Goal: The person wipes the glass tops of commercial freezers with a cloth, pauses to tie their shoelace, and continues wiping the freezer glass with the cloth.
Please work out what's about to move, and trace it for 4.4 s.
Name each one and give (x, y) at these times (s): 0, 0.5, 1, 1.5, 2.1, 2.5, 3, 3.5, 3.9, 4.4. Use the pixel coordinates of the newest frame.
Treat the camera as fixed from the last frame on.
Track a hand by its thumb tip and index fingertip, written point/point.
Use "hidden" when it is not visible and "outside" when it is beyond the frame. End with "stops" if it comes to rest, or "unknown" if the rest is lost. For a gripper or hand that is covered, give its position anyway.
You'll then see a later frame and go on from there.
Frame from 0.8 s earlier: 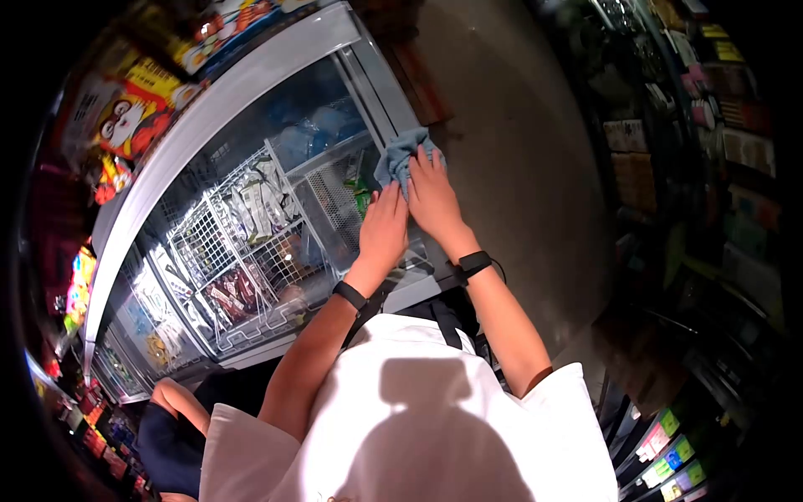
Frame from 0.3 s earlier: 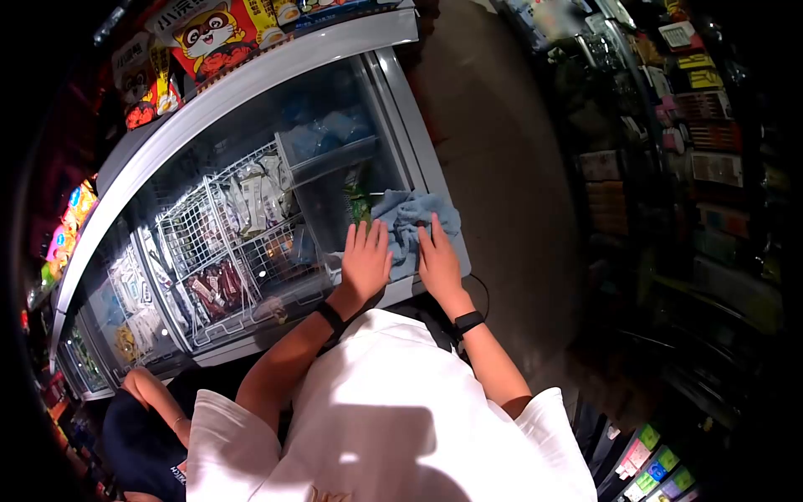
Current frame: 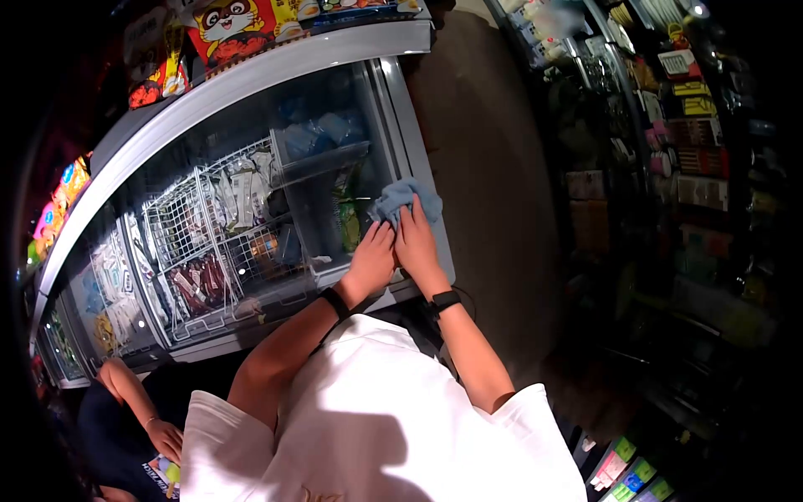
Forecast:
blue cloth: (406, 203) (399, 175) (397, 191) (393, 213) (380, 217) stops
left hand: (393, 261)/(397, 236) (391, 227)/(390, 207) (393, 235)/(392, 211) (380, 257)/(380, 239) (372, 263)/(372, 247) stops
right hand: (399, 224)/(401, 205) (394, 198)/(393, 179) (396, 216)/(394, 198) (401, 255)/(402, 236) (389, 269)/(387, 246) (399, 261)/(397, 234) stops

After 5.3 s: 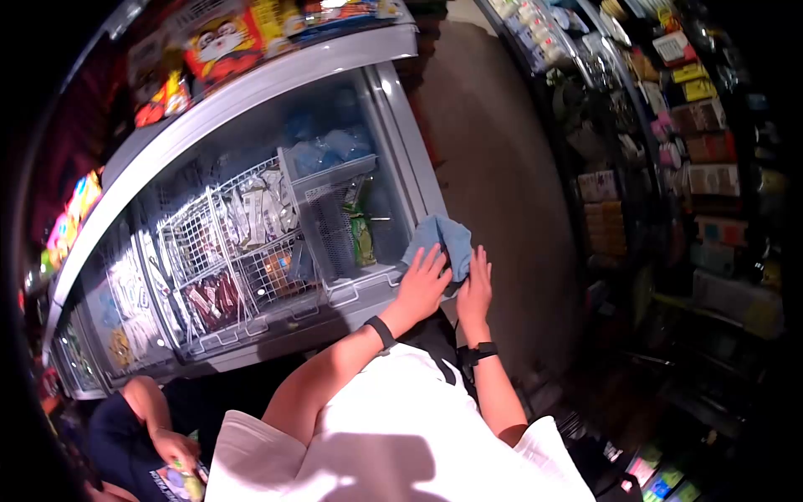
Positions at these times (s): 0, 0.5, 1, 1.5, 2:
blue cloth: (440, 243) (451, 237) (452, 238) (470, 258) (559, 318)
left hand: (439, 290)/(449, 270) (457, 281)/(465, 251) (454, 287)/(460, 254) (470, 309)/(471, 292) (550, 310)/(549, 311)
right hand: (470, 274)/(470, 253) (466, 256)/(459, 249) (469, 269)/(463, 262) (483, 286)/(475, 274) (560, 333)/(555, 330)

